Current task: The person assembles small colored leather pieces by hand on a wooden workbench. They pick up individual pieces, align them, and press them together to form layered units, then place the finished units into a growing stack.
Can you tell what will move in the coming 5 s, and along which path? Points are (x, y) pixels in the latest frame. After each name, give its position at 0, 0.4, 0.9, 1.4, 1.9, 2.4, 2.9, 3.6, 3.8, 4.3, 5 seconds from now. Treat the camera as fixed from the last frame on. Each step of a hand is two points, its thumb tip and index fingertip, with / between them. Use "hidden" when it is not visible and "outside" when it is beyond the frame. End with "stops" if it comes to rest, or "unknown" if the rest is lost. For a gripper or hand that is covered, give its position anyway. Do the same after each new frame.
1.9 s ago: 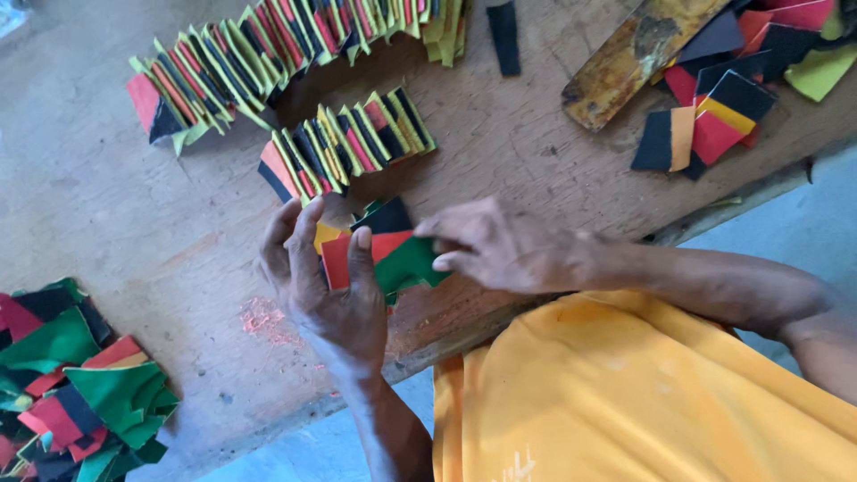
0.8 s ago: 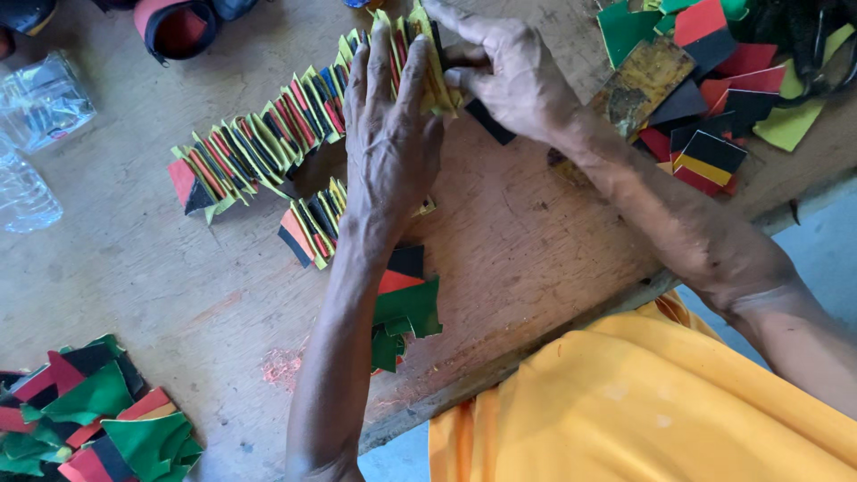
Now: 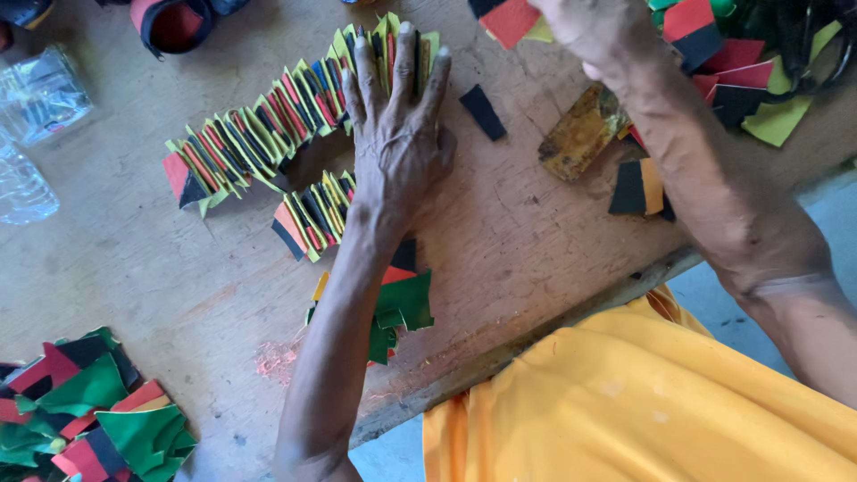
red and black leather piece: (506, 16) (510, 55) (517, 184) (470, 200) (451, 204) (448, 196) stops
notched green leather piece: (540, 28) (552, 74) (499, 156) (484, 229) (530, 200) (505, 182) (494, 172) (487, 169) stops
left hand: (435, 134)/(443, 49) (443, 151)/(443, 66) (426, 275)/(422, 256) (447, 221)/(459, 184) (438, 222)/(434, 199) (455, 205)/(441, 188) (459, 200)/(443, 185) (457, 200)/(444, 184) (454, 200)/(443, 180) (471, 208)/(443, 180) (473, 209)/(437, 178)
right hand: (544, 1)/outside (561, 49)/(548, 48) (540, 184)/(541, 165) (488, 256)/(493, 213) (507, 223)/(504, 198) (517, 204)/(511, 152) (508, 220)/(485, 136) (505, 204)/(476, 132) (517, 172)/(484, 129) (503, 216)/(475, 123) (499, 217)/(472, 126)

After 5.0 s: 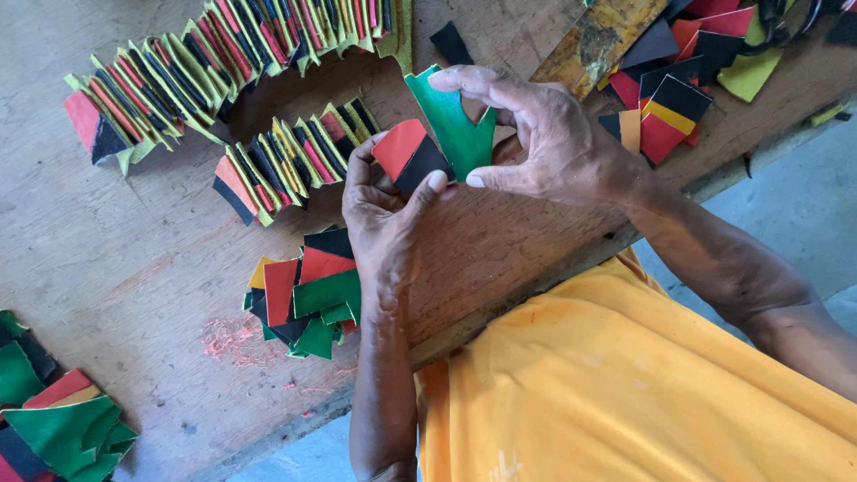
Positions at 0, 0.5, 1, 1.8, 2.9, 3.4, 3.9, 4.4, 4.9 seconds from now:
red and black leather piece: (411, 155) (412, 150) (409, 152) (414, 157) (415, 158) (427, 159) (421, 164) (429, 169) (429, 176)
notched green leather piece: (455, 126) (454, 121) (459, 119) (456, 130) (457, 129) (460, 133) (461, 137) (468, 148) (464, 150)
left hand: (439, 174)/(395, 138) (447, 180)/(392, 125) (444, 181)/(393, 127) (452, 175)/(391, 118) (449, 170)/(412, 136) (450, 178)/(428, 139) stops
right hand: (469, 184)/(438, 74) (469, 182)/(452, 89) (475, 179)/(471, 134) (467, 177)/(467, 143) (469, 171)/(466, 148) (478, 169)/(476, 139) (473, 171)/(477, 144) (475, 175)/(485, 155) (476, 169)/(486, 148)

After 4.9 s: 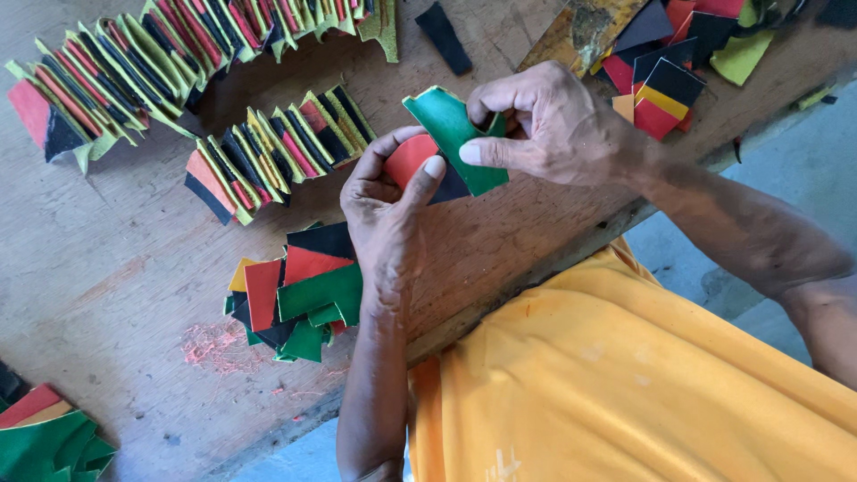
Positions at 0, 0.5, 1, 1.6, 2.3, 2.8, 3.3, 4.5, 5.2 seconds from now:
red and black leather piece: (422, 166) (418, 167) (422, 170) (422, 172) (425, 177) (436, 178) (435, 175) (437, 157) (450, 154)
notched green leather piece: (458, 138) (456, 145) (460, 147) (461, 149) (465, 155) (474, 156) (470, 151) (482, 138) (474, 119)
left hand: (439, 164)/(416, 132) (438, 163)/(414, 142) (440, 167)/(419, 142) (434, 163)/(416, 136) (440, 165)/(428, 145) (448, 161)/(440, 142) (442, 154)/(439, 139) (463, 167)/(429, 124) (443, 184)/(430, 154)
right hand: (471, 159)/(481, 136) (464, 162)/(472, 140) (466, 157)/(462, 133) (461, 153)/(461, 134) (461, 156)/(454, 135) (460, 154)/(457, 129) (449, 147)/(457, 130) (481, 163)/(467, 127) (483, 173)/(504, 163)

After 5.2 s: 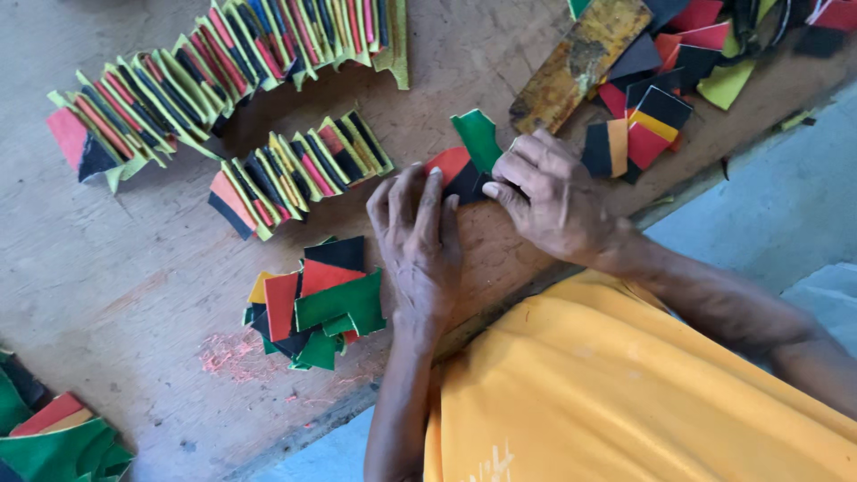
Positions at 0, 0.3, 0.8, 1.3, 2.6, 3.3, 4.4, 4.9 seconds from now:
red and black leather piece: (457, 173) (454, 175) (458, 176) (435, 183) (455, 191) (399, 248) (330, 262) (330, 262)
notched green leather piece: (479, 141) (471, 132) (491, 156) hidden (500, 182) (435, 293) (361, 325) (361, 325)
pointed green leather piece: hidden hidden hidden hidden hidden hidden (396, 14) outside
left hand: (449, 200)/(438, 172) (453, 202)/(439, 174) (453, 202)/(437, 174) (493, 255)/(480, 216) (493, 259)/(473, 264) (324, 303)/(222, 311) (403, 147)/(379, 53) (366, 24)/outside
right hand: (487, 190)/(507, 182) (467, 160)/(482, 155) (497, 208)/(514, 205) (451, 184)/(446, 181) (468, 162)/(460, 125) (433, 238)/(422, 209) (437, 50)/(437, 25) (399, 3)/outside

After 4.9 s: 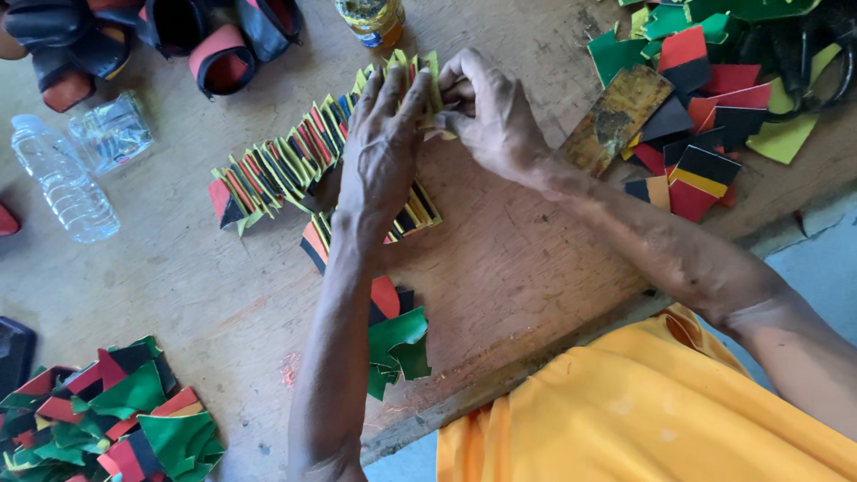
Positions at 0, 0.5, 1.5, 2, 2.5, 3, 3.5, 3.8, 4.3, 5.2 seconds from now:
brown and yellow leather piece: hidden (454, 79) (457, 199) (442, 201) (452, 205) (456, 201) (459, 201) (459, 202) (469, 213) (466, 216)
pointed green leather piece: (439, 104) (451, 134) (477, 200) (489, 216) (497, 186) (495, 189) (494, 189) (494, 189) (501, 197) (501, 208)
left hand: (418, 127)/(424, 68) (409, 137)/(421, 84) (451, 185)/(460, 167) (428, 204)/(425, 187) (456, 204)/(448, 182) (456, 202)/(452, 183) (458, 202)/(456, 186) (458, 202)/(456, 186) (464, 205)/(467, 193) (462, 203)/(468, 196)
right hand: (439, 112)/(446, 85) (480, 57)/(475, 47) (487, 207)/(457, 182) (501, 209)/(494, 196) (512, 187)/(493, 154) (511, 214)/(488, 155) (509, 216)/(487, 156) (509, 217)/(486, 158) (496, 192)/(490, 170) (488, 194)/(489, 184)

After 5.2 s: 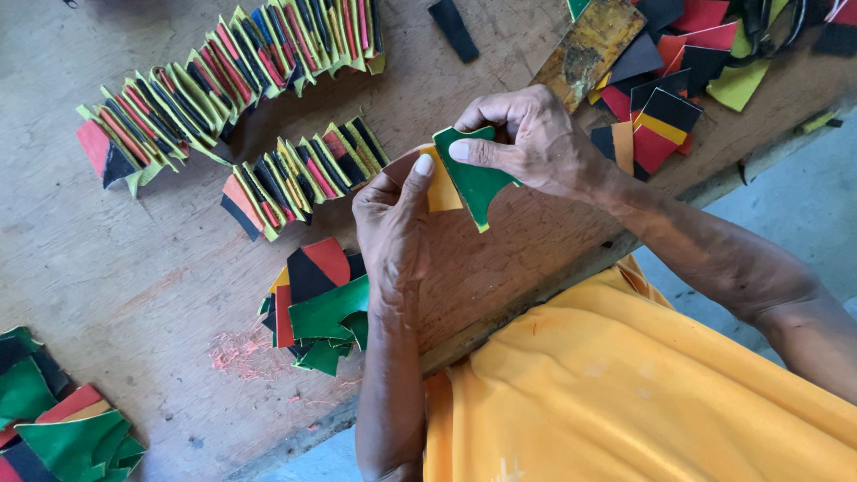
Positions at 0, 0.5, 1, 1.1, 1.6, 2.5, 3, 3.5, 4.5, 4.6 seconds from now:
left hand: (423, 164)/(427, 153) (423, 167)/(427, 155) (422, 168)/(426, 156) (423, 168)/(427, 156) (438, 172)/(437, 163) (444, 176)/(432, 148) (444, 171)/(422, 145) (457, 179)/(429, 140) stops
right hand: (457, 153)/(456, 140) (459, 154)/(458, 140) (459, 155)/(459, 141) (459, 155)/(460, 142) (454, 168)/(459, 152) (462, 161)/(465, 148) (452, 160)/(460, 145) (478, 168)/(473, 145) (475, 164)/(472, 135) (472, 165)/(471, 137)

